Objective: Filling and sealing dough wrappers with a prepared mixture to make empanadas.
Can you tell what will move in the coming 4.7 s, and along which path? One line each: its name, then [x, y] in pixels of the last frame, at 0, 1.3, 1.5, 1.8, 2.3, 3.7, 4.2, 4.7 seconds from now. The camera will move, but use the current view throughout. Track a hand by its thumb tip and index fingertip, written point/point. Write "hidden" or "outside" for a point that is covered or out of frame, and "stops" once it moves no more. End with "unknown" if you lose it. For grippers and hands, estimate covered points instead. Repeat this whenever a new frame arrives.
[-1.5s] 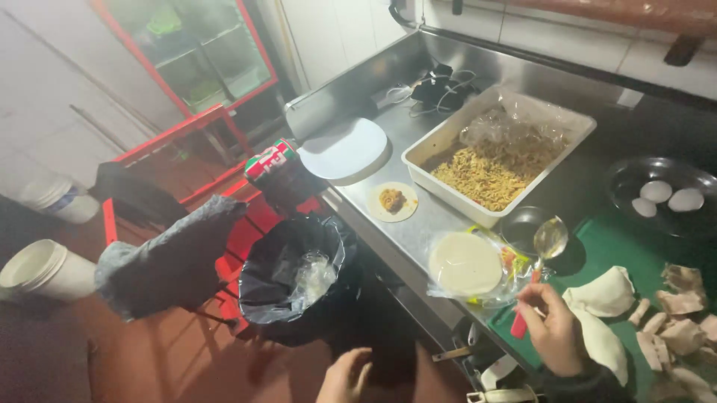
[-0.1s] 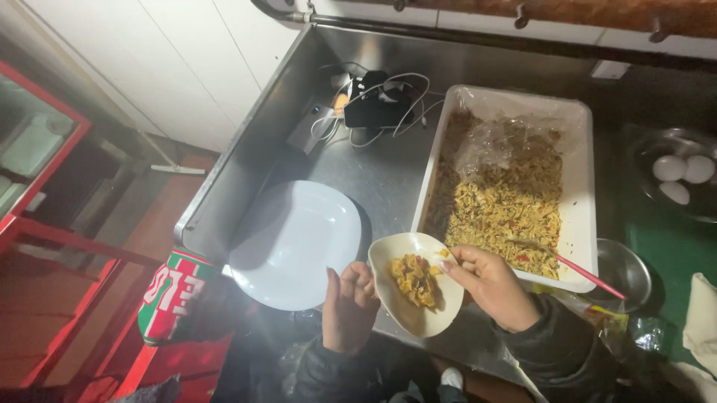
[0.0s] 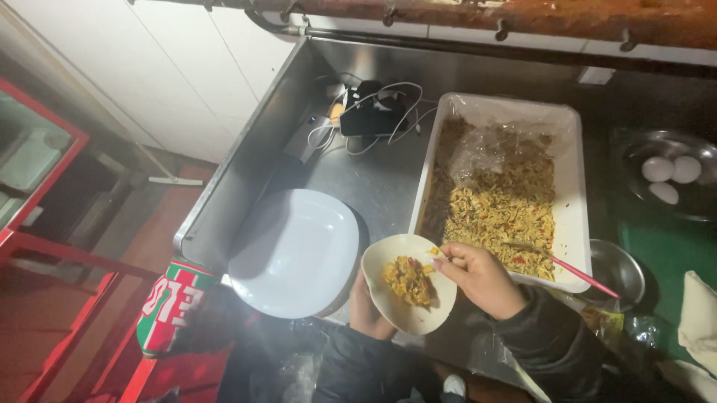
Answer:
empanada dough wrapper with filling: [408, 284] [349, 304] [341, 319] [342, 322] [329, 319] [342, 306] [335, 285] [390, 263]
metal spoon with red handle: [557, 262] [429, 249] [426, 260] [432, 261] [438, 226] [408, 259] [433, 261] [423, 283]
left hand: [366, 268]/[396, 261] [317, 299]/[341, 280] [313, 311]/[337, 292] [314, 313]/[336, 294] [295, 303]/[326, 282] [312, 298]/[333, 279] [306, 278]/[330, 257] [349, 250]/[381, 232]
right hand: [435, 267]/[433, 270] [454, 269]/[438, 251] [451, 279]/[436, 262] [470, 271]/[443, 252] [466, 248]/[444, 227] [418, 268]/[414, 267] [453, 264]/[431, 259] [446, 311]/[435, 284]

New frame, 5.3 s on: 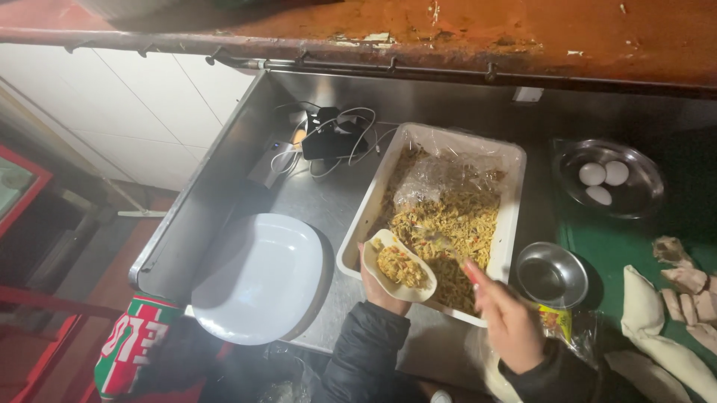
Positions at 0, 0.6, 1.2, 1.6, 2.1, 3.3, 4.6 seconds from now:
empanada dough wrapper with filling: [399, 266] [365, 288] [390, 274] [411, 265] [412, 265] [403, 265] [374, 270]
metal spoon with red handle: [459, 261] [438, 256] [440, 251] [427, 269] [425, 265] [453, 298] [454, 270]
left hand: [359, 244]/[388, 232] [329, 266]/[356, 255] [352, 252]/[382, 241] [372, 240]/[406, 231] [368, 240]/[405, 228] [362, 242]/[399, 228] [324, 256]/[363, 250]
right hand: [479, 290]/[469, 258] [446, 256]/[440, 260] [473, 269]/[452, 255] [458, 317]/[447, 285] [459, 320]/[445, 288] [480, 335]/[474, 305] [470, 290]/[465, 267]

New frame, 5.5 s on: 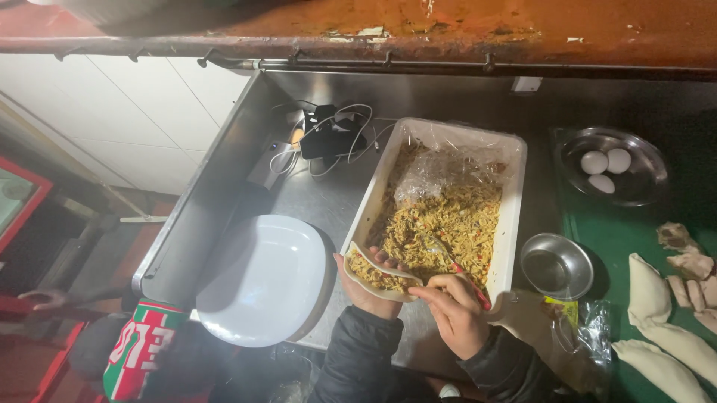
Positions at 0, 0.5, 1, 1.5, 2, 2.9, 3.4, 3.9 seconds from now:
empanada dough wrapper with filling: [380, 274] [380, 276] [379, 277] [382, 271] [385, 266] [388, 274] [389, 273] [395, 274]
left hand: [332, 255]/[370, 253] [335, 254]/[372, 255] [336, 255]/[373, 256] [341, 252]/[379, 254] [339, 253]/[379, 247] [337, 260]/[385, 259] [341, 269]/[389, 260] [354, 279]/[393, 263]
right hand: [429, 301]/[418, 288] [426, 288]/[423, 281] [420, 290]/[420, 283] [418, 286]/[418, 279] [421, 283]/[420, 273] [421, 284]/[427, 281] [416, 285]/[419, 278] [416, 281]/[420, 273]

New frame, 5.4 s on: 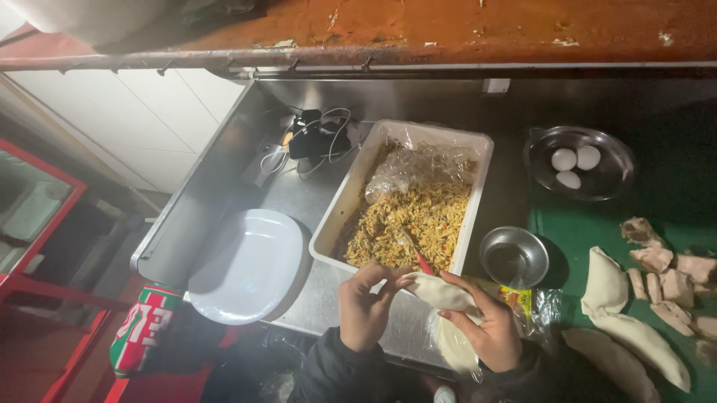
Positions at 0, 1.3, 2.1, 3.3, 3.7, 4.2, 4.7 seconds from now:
empanada dough wrapper with filling: [439, 292] [401, 334] [443, 336] [451, 343] [458, 343] [438, 350] [444, 329]
left hand: [408, 282]/[403, 277] [353, 320]/[345, 309] [407, 321]/[404, 312] [434, 339]/[437, 335] [438, 354]/[442, 338] [431, 388]/[426, 321] [459, 367]/[456, 311]
right hand: [445, 315]/[446, 276] [421, 358]/[423, 312] [452, 351]/[445, 311] [440, 358]/[449, 298] [448, 352]/[459, 295] [463, 351]/[451, 316] [488, 333]/[487, 306]

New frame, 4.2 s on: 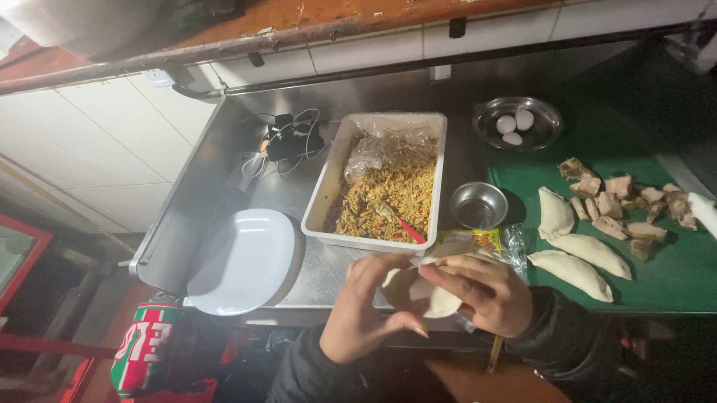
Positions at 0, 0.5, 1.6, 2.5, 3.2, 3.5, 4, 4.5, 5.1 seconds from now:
empanada dough wrapper with filling: [422, 291] [426, 284] [441, 284] [442, 287] [398, 286] [402, 285] [365, 264] [359, 271] [358, 278]
left hand: [421, 323]/[409, 266] [443, 308]/[434, 267] [462, 309]/[437, 271] [458, 311]/[433, 284] [413, 302]/[394, 262] [416, 298]/[396, 258] [383, 277]/[364, 254] [373, 275]/[354, 262] [374, 291]/[351, 279]
right hand: [444, 294]/[429, 256] [464, 282]/[460, 258] [456, 272]/[453, 264] [432, 265]/[431, 259] [468, 214]/[474, 198] [434, 278]/[404, 232] [425, 383]/[399, 319] [431, 345]/[419, 293] [479, 215]/[489, 209]

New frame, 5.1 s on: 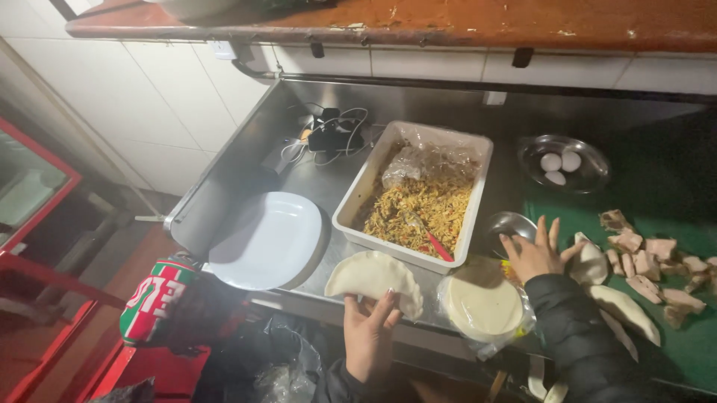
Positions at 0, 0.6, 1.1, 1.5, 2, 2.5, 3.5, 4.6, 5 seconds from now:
empanada dough wrapper with filling: [374, 279] [374, 277] [445, 344] [410, 339] [427, 337] [409, 314] [387, 284] [390, 281] [412, 293]
left hand: [388, 294]/[367, 279] [392, 290]/[366, 268] [448, 372]/[445, 302] [415, 345]/[410, 306] [438, 343]/[423, 293] [423, 319]/[404, 272] [396, 289]/[381, 269] [396, 291]/[384, 268] [424, 309]/[407, 277]
right hand: [500, 243]/[511, 240] [434, 381]/[422, 317] [469, 337]/[424, 298] [496, 250]/[496, 246] [444, 328]/[413, 284] [450, 344]/[423, 293] [431, 336]/[427, 322] [455, 326]/[440, 302] [453, 299]/[448, 291]

